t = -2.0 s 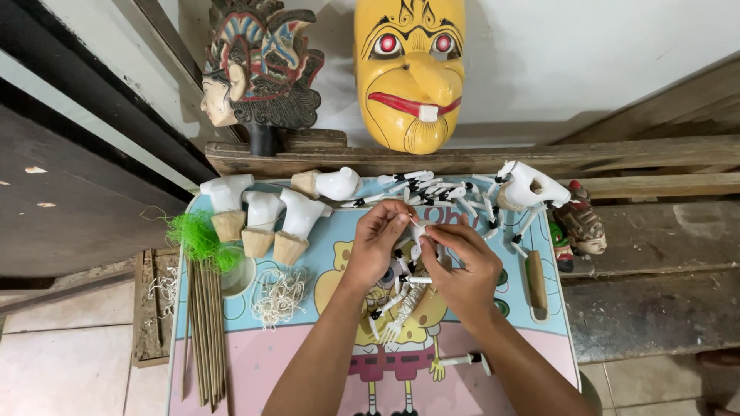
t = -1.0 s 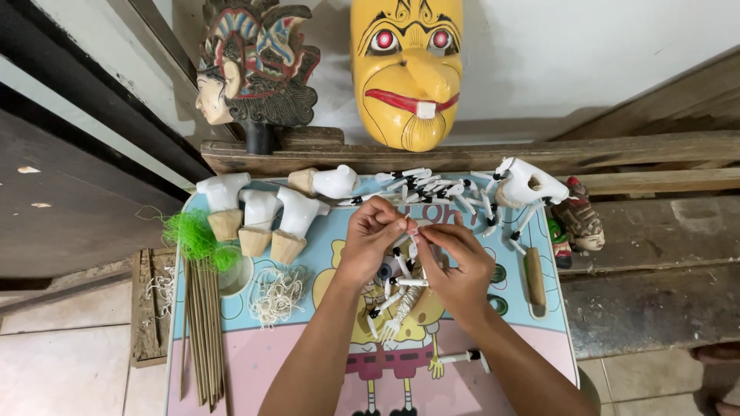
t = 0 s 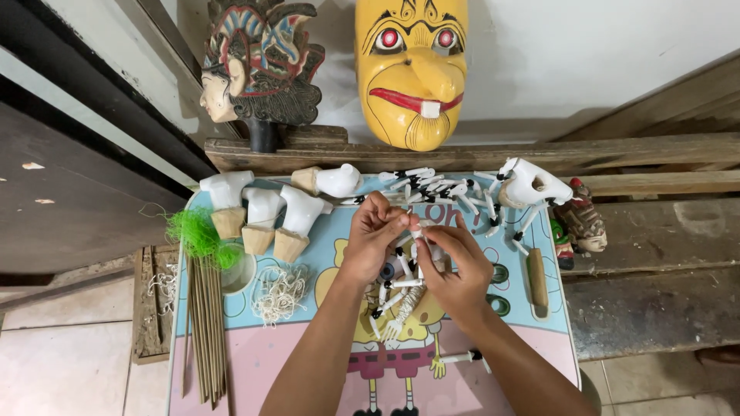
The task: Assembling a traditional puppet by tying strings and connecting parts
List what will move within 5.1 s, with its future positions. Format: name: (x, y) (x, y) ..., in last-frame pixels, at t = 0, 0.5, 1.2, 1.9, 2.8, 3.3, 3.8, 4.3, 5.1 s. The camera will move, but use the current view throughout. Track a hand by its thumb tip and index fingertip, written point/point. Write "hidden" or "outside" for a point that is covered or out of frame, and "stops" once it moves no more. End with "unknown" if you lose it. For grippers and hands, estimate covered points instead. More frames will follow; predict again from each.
left hand: (407, 217)/(382, 220) (399, 216)/(376, 218) (404, 216)/(384, 217) (389, 205)/(374, 209) (435, 234)/(426, 203) (410, 210)/(408, 205) (407, 209)/(405, 205) stops
right hand: (418, 239)/(423, 231) (415, 242)/(419, 236) (417, 246)/(423, 217) (401, 248)/(418, 214) (412, 239)/(428, 210) (414, 239)/(435, 207) (498, 298)/(494, 283) (504, 307)/(490, 265) (526, 310)/(492, 291)

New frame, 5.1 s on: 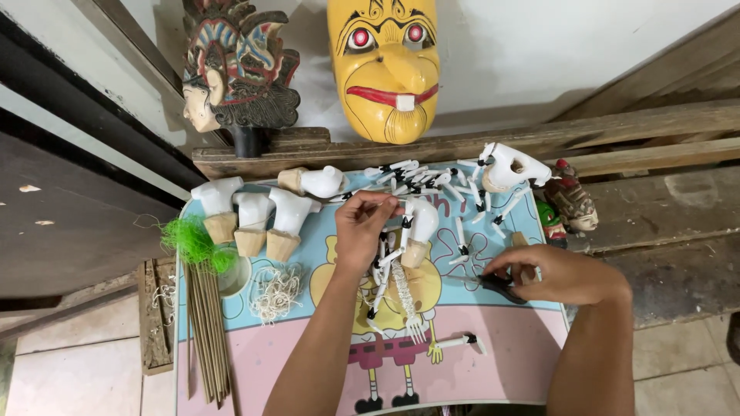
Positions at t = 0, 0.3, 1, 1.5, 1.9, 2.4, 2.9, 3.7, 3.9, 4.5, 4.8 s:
scissors with dark green handles: (490, 282) (494, 266) (476, 234) (478, 230) (465, 228) (472, 222) stops
right hand: (518, 289)/(485, 274) (514, 277)/(486, 255) (481, 246)/(463, 247) (479, 257)/(481, 201) (470, 266)/(484, 214) (480, 247)/(468, 200) (488, 241)/(471, 217) (488, 245)/(466, 217) (488, 244)/(466, 199) (481, 245)/(481, 209) (488, 243)/(468, 197)

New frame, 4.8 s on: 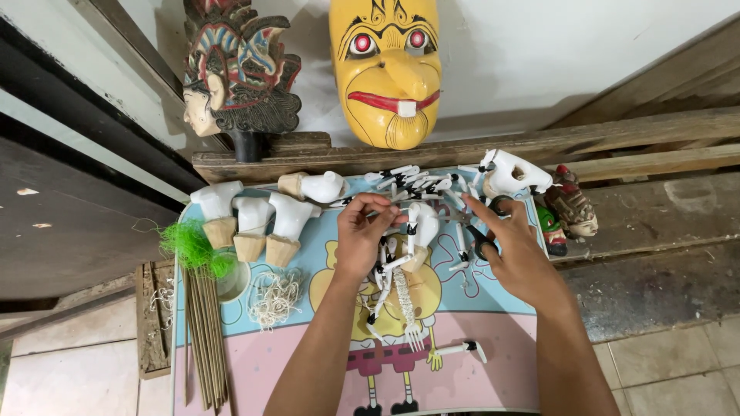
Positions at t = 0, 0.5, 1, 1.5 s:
right hand: (488, 249)/(468, 202) (483, 255)/(481, 205) (474, 265)/(470, 212) (470, 264)/(480, 209)

